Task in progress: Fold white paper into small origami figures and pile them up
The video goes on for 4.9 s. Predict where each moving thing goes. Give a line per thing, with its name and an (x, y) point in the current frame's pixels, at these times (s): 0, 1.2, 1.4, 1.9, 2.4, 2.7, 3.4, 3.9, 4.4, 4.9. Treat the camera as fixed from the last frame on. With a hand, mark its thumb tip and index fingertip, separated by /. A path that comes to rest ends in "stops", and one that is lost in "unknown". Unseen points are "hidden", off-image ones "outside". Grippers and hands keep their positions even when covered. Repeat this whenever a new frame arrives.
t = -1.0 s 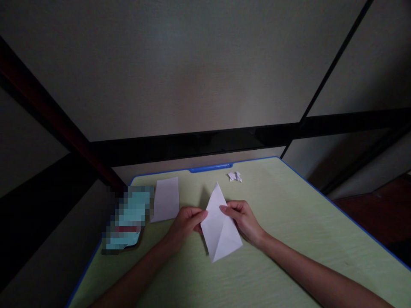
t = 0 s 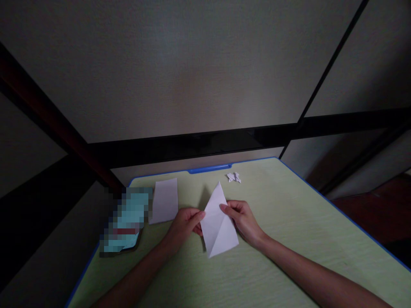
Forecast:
white folded paper: (218, 227) (216, 238) (214, 243) (219, 253) (222, 254) (221, 251) (220, 251) (215, 249) (212, 244) (217, 251)
left hand: (209, 212)/(207, 223) (216, 220)/(211, 221) (213, 215)/(205, 226) (213, 220)/(209, 219) (207, 218)/(204, 218) (208, 207)/(201, 218) (203, 205)/(200, 217) (202, 207)/(195, 221) (207, 210)/(200, 223) (214, 218)/(208, 230)
right hand: (220, 205)/(223, 216) (215, 218)/(223, 228) (214, 221)/(221, 230) (212, 232)/(221, 239) (213, 232)/(222, 238) (213, 230)/(224, 235) (213, 230)/(224, 236) (210, 227)/(223, 235) (212, 222)/(219, 233) (220, 210)/(226, 221)

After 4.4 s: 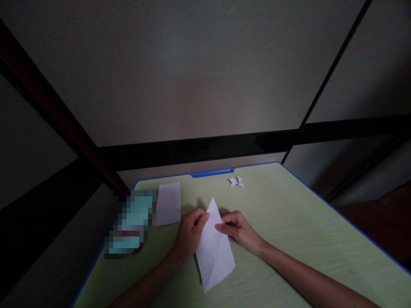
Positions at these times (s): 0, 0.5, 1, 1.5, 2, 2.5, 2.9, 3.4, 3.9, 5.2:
white folded paper: (215, 248) (219, 256) (228, 230) (222, 261) (230, 230) (203, 248) (201, 254) (201, 256) (205, 250) (210, 253)
left hand: (209, 215)/(203, 227) (217, 223)/(210, 234) (206, 216)/(198, 230) (218, 224)/(213, 234) (205, 219)/(205, 229) (211, 227)/(207, 233) (211, 233)/(206, 237) (209, 235)/(205, 237) (206, 226)/(202, 228) (217, 233)/(215, 238)
right hand: (214, 227)/(222, 237) (223, 214)/(229, 225) (237, 202)/(238, 210) (221, 217)/(229, 229) (236, 201)/(238, 206) (224, 225)/(224, 227) (225, 232)/(222, 234) (232, 234)/(232, 237) (248, 212)/(249, 217) (217, 227)/(228, 232)

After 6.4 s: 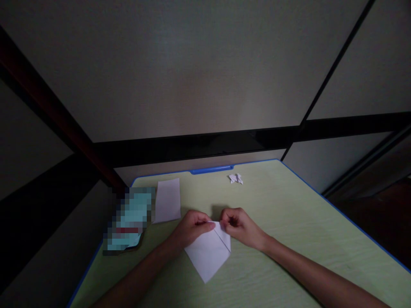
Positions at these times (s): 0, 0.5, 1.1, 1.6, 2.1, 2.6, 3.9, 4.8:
white folded paper: (209, 250) (214, 240) (214, 238) (215, 232) (210, 228) (215, 225) (217, 234) (214, 228)
left hand: (215, 225)/(213, 232) (212, 217)/(211, 227) (211, 216)/(210, 225) (210, 213)/(209, 222) (205, 210)/(206, 217) (206, 212)/(207, 220) (212, 217)/(209, 229) (210, 219)/(209, 201)
right hand: (223, 225)/(228, 230) (219, 212)/(223, 215) (220, 212)/(227, 219) (220, 207)/(230, 222) (218, 211)/(228, 221) (222, 209)/(234, 219) (218, 223)/(217, 207) (223, 206)/(223, 213)

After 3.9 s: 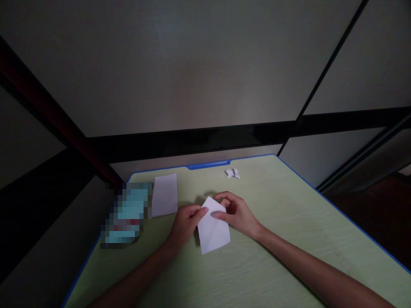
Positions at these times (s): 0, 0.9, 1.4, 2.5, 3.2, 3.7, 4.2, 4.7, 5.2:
white folded paper: (213, 227) (211, 221) (206, 225) (213, 219) (207, 213) (209, 213) (210, 209) (214, 204) (211, 204)
left hand: (209, 210)/(205, 222) (207, 212)/(206, 196) (201, 206)/(205, 206) (204, 211)/(205, 208) (206, 210)/(199, 196) (210, 215)/(207, 209) (211, 210)/(209, 208) (210, 212)/(206, 197) (205, 206)/(203, 210)
right hand: (214, 215)/(214, 201) (219, 200)/(219, 207) (216, 219)/(216, 206) (218, 207)/(216, 206) (222, 211)/(211, 211) (214, 221)/(210, 216) (214, 212)/(212, 215) (216, 205)/(213, 206) (219, 204)/(219, 208)

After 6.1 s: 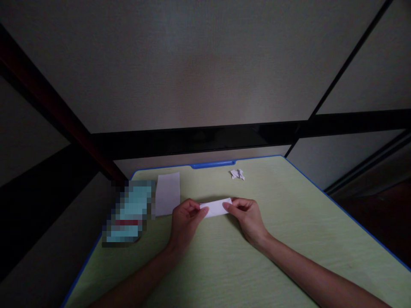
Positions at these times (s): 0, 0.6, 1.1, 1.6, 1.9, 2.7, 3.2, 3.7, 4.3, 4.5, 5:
white folded paper: (216, 208) (215, 209) (216, 209) (215, 225) (214, 225) (214, 218) (217, 220) (218, 224) (217, 224) (219, 230) (214, 219)
left hand: (210, 209)/(201, 212) (209, 208)/(197, 208) (211, 210)/(197, 209) (218, 219)/(213, 233) (217, 220)/(207, 234) (214, 213)/(211, 226) (216, 215)/(211, 229) (217, 219)/(211, 232) (218, 219)/(212, 233) (220, 227)/(213, 238) (215, 216)/(209, 232)
right hand: (224, 206)/(228, 212) (224, 206)/(228, 213) (225, 204)/(237, 212) (219, 213)/(234, 205) (218, 214)/(234, 206) (215, 216)/(222, 226) (222, 208)/(229, 230) (223, 207)/(229, 219) (221, 208)/(228, 224) (219, 213)/(231, 229) (217, 213)/(223, 232)

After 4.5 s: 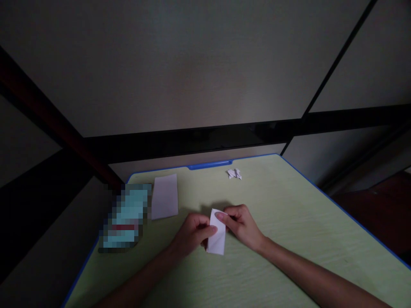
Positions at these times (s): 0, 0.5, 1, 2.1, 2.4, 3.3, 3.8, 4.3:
white folded paper: (217, 231) (212, 220) (211, 218) (208, 215) (212, 227) (223, 244) (219, 240) (215, 232)
left hand: (218, 228)/(211, 239) (213, 217)/(207, 233) (210, 214)/(205, 232) (211, 216)/(208, 225) (210, 219)/(207, 228) (204, 229)/(199, 236) (217, 228)/(211, 237) (208, 218)/(205, 225)
right hand: (216, 214)/(229, 229) (215, 214)/(221, 232) (213, 216)/(214, 233) (212, 221)/(215, 237) (216, 222)/(216, 239) (226, 233)/(232, 237) (220, 229)/(225, 235) (224, 214)/(228, 223)

